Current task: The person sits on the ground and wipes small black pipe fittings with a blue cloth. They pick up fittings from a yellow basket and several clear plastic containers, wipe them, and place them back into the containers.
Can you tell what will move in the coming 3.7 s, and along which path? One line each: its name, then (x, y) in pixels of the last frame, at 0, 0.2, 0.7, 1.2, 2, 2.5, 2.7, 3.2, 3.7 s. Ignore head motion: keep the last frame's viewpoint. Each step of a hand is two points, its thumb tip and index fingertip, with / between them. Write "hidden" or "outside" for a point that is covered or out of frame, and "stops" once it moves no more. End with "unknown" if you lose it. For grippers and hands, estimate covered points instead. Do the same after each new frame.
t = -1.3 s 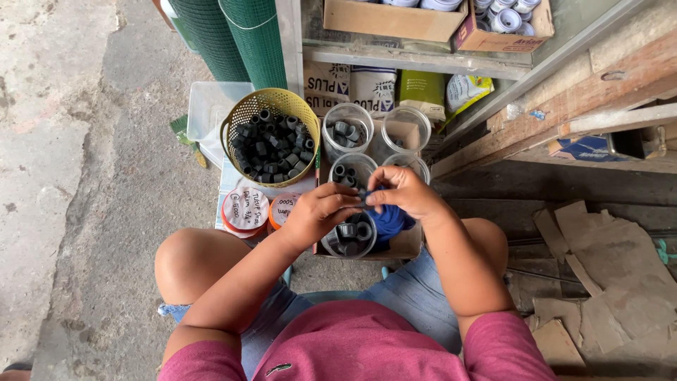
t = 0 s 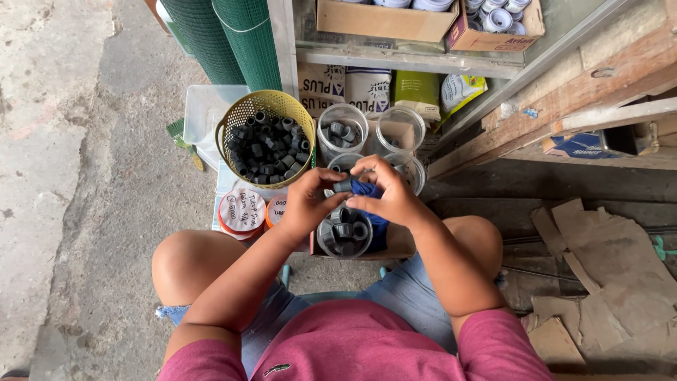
small black pipe fitting: (344, 185) (340, 184) (352, 192) (339, 178) (345, 175) (345, 179) (342, 176) (341, 178) (331, 178)
blue cloth: (370, 206) (372, 207) (377, 215) (371, 207) (367, 202) (368, 209) (367, 208) (367, 208) (358, 191)
left hand: (348, 195)/(340, 179) (347, 191)/(337, 180) (346, 198)/(350, 204) (338, 182)/(333, 167) (340, 183)/(333, 162) (343, 187)/(344, 169) (339, 186)/(340, 161) (344, 185)/(341, 168) (330, 177)/(329, 166)
right hand: (349, 204)/(355, 172) (357, 187)/(354, 178) (356, 194)/(363, 182) (350, 189)/(359, 191) (352, 186)/(366, 191) (356, 185)/(372, 179) (350, 184)/(368, 181) (349, 187)/(363, 184) (338, 196)/(352, 180)

